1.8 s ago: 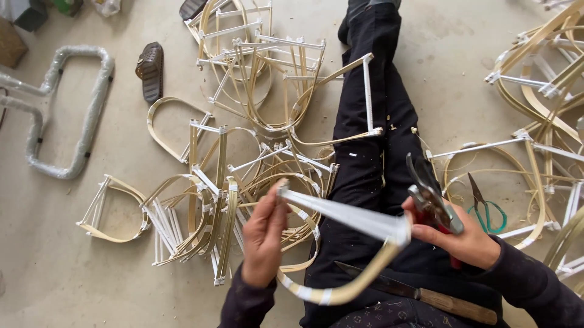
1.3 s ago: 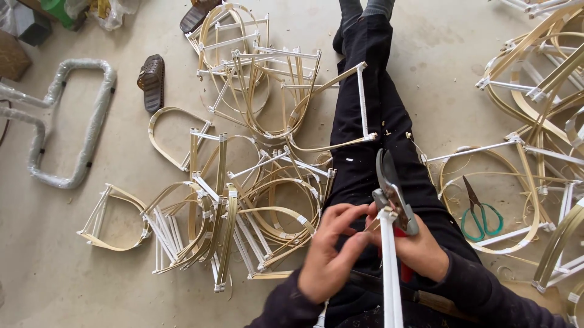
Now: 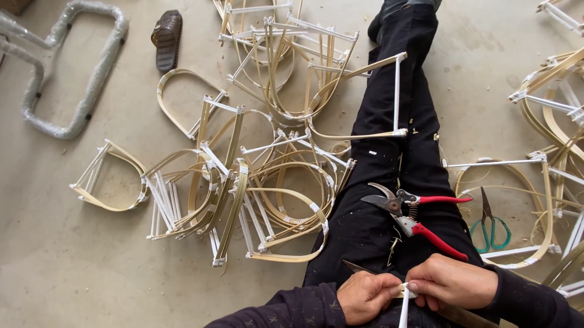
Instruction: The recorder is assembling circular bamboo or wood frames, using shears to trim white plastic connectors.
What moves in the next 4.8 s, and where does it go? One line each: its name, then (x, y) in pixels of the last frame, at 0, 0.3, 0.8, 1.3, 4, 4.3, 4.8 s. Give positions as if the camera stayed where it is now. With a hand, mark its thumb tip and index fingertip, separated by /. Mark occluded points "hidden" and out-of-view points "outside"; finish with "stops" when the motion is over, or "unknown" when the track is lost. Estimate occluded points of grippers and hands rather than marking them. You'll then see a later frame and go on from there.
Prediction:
red-handled pruning shears: (409, 215) (409, 215) (408, 213) (419, 242) (420, 213) stops
bamboo frame with white crossbars: (404, 308) (406, 308) (370, 287) (372, 281) outside stops
bamboo frame with white crossbars: (285, 225) (285, 225) (285, 225) (285, 225) (413, 206) (419, 229) (417, 210)
left hand: (399, 290)/(401, 294) (401, 292)/(403, 295) (369, 245)/(380, 230) (377, 235)/(388, 224) (368, 253)/(389, 233) (415, 248)/(436, 246) (373, 193)/(384, 174)
right hand: (408, 286)/(419, 301) (407, 288)/(421, 304) (407, 238)/(416, 183) (427, 255)/(417, 217) (451, 198)/(432, 190) (443, 203)/(431, 190) (447, 211)/(434, 204)

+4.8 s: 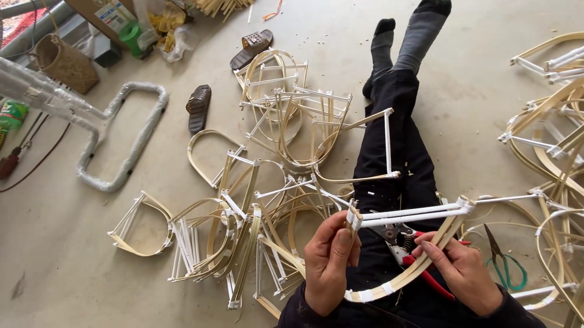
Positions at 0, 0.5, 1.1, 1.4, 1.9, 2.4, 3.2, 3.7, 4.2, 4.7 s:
red-handled pruning shears: (404, 249) (404, 249) (411, 234) (481, 240) (414, 251) (420, 262) (406, 267) (396, 244) (381, 250) (381, 250)
bamboo frame with white crossbars: (401, 246) (371, 287) (371, 298) (380, 301) (384, 301) (389, 294) (386, 305) (338, 253) (515, 229) hidden
bamboo frame with white crossbars: (356, 148) (356, 148) (356, 148) (356, 148) (356, 148) (356, 148) (356, 148) (356, 148) (356, 148) (337, 133)
left hand: (345, 232)/(354, 213) (394, 252)/(406, 233) (362, 261)/(373, 250) (367, 258)/(376, 248) (370, 263)/(378, 251) (377, 254)/(386, 244) (377, 264)/(387, 258) (291, 215)/(292, 196) (350, 185)/(346, 171) (323, 155)/(328, 147)
right hand: (429, 245)/(418, 238) (383, 279)/(376, 274) (417, 258)/(417, 218) (453, 247)/(452, 227) (428, 264)/(417, 221) (431, 283)/(416, 237) (411, 277)/(405, 259) (399, 269)/(394, 218) (536, 230)/(526, 218) (399, 280)/(410, 231)

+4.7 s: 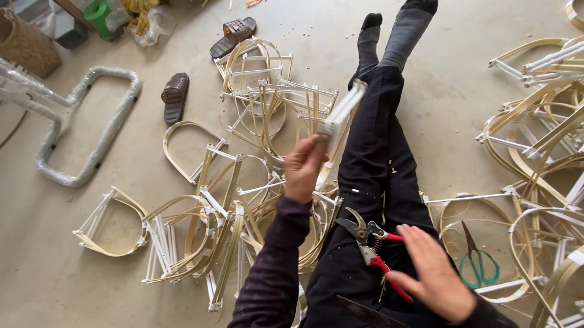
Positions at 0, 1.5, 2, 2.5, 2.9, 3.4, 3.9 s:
red-handled pruning shears: (374, 244) (441, 235) (402, 240) (541, 247) (435, 248) (443, 269) (427, 273)
bamboo frame with white crossbars: (336, 123) (349, 267) (389, 287) (382, 294) (384, 290) (381, 292) (387, 295)
left hand: (321, 145)/(326, 137) (297, 216)/(300, 195) (390, 258)/(394, 234) (368, 253)/(379, 243) (368, 248)/(380, 239) (369, 248)/(379, 237) (377, 253)/(387, 245)
right hand: (390, 274)/(403, 225) (420, 261)/(412, 223) (387, 264)/(379, 247) (478, 238)/(510, 198) (429, 252)/(429, 211) (422, 277)/(421, 252) (415, 276)/(413, 254)

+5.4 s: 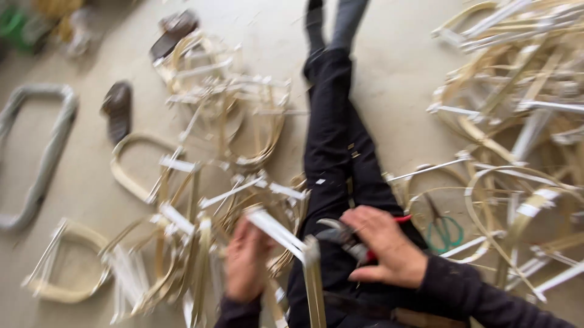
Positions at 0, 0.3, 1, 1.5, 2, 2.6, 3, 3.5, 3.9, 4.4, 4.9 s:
red-handled pruning shears: (358, 241) (356, 239) (356, 239) (356, 239) (356, 239) (356, 239) (356, 239) (375, 233) (375, 255) (392, 232) (364, 248)
bamboo frame with white crossbars: (287, 264) (279, 223) outside hidden hidden hidden hidden hidden hidden hidden hidden
bamboo frame with white crossbars: hidden hidden hidden (223, 225) (142, 239) (355, 288) (360, 298) (345, 300) (356, 301) (316, 263) (366, 301)
left hand: (254, 229)/(258, 214) (230, 221)/(226, 206) unknown
right hand: (348, 273)/(344, 217) (353, 275)/(341, 248) (483, 204)/(470, 181) (391, 229)/(378, 213) (369, 251)/(354, 239) (371, 242)/(362, 241) (362, 265)/(351, 238) (386, 252)/(376, 214) (391, 253)/(383, 223) (378, 266)/(361, 230) (358, 275)/(349, 260)

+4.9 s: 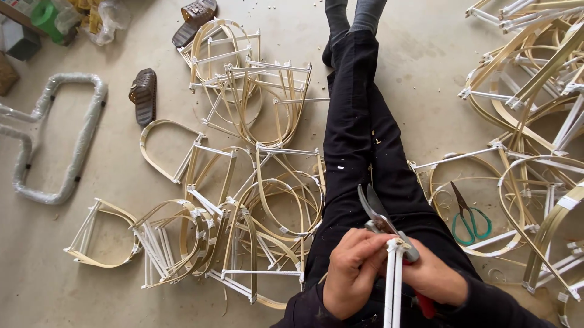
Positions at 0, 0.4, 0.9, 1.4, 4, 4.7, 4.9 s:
red-handled pruning shears: (392, 235) (527, 224) (408, 254) (404, 250) (390, 226) (456, 184) (388, 235)
bamboo frame with white crossbars: (393, 287) (379, 285) (380, 292) (383, 295) hidden hidden hidden
bamboo frame with white crossbars: (290, 187) (290, 187) (290, 187) (290, 187) (342, 240) (349, 267) (370, 271)
left hand: (383, 251)/(388, 234) (368, 242)/(378, 231) (368, 248)/(378, 235) (371, 252)/(381, 239) (309, 187)/(317, 174) (350, 229)/(360, 219) (361, 238)/(371, 228)
right hand: (385, 261)/(376, 245) (474, 219)/(497, 187) (422, 271)/(399, 224) (407, 258)/(396, 231) (389, 310)/(371, 287) (442, 194)/(448, 154) (404, 248)/(384, 211)

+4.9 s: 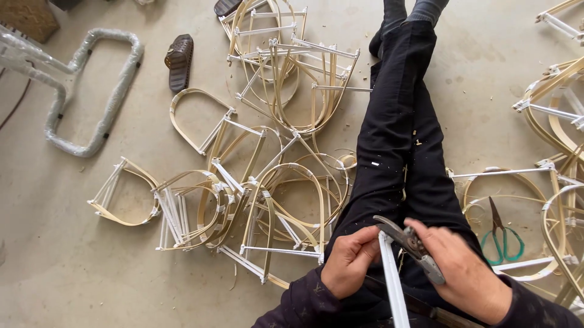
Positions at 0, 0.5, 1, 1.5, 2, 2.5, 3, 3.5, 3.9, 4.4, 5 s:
red-handled pruning shears: (412, 246) (433, 239) (408, 230) (481, 230) (439, 225) (407, 229) (407, 229) (407, 229) (407, 229) (407, 229) (459, 218)
bamboo frame with white crossbars: (392, 282) (366, 242) (427, 274) (401, 280) (353, 271) (370, 214) hidden hidden hidden hidden hidden
bamboo frame with white crossbars: (285, 211) (285, 211) (285, 211) (285, 211) (285, 211) (285, 211) (278, 210) (248, 198) (367, 217) (351, 264) (358, 290)
left hand: (381, 243)/(394, 235) (301, 258)/(302, 215) (404, 287)/(421, 255) (396, 236)/(410, 222) (361, 220)/(369, 207) (307, 191)/(309, 173) (321, 212)/(329, 206) (238, 183)/(241, 168) (307, 201)/(306, 198) (324, 185)/(330, 171) (362, 242)/(376, 234)
right hand: (424, 261)/(410, 219) (420, 257)/(410, 243) (394, 255)/(388, 225) (463, 248)/(483, 196) (431, 240)/(441, 196) (422, 260)/(412, 234) (521, 218)/(511, 197) (414, 252)/(410, 220) (405, 268)/(398, 227) (393, 322)/(375, 270) (454, 237)/(463, 197)

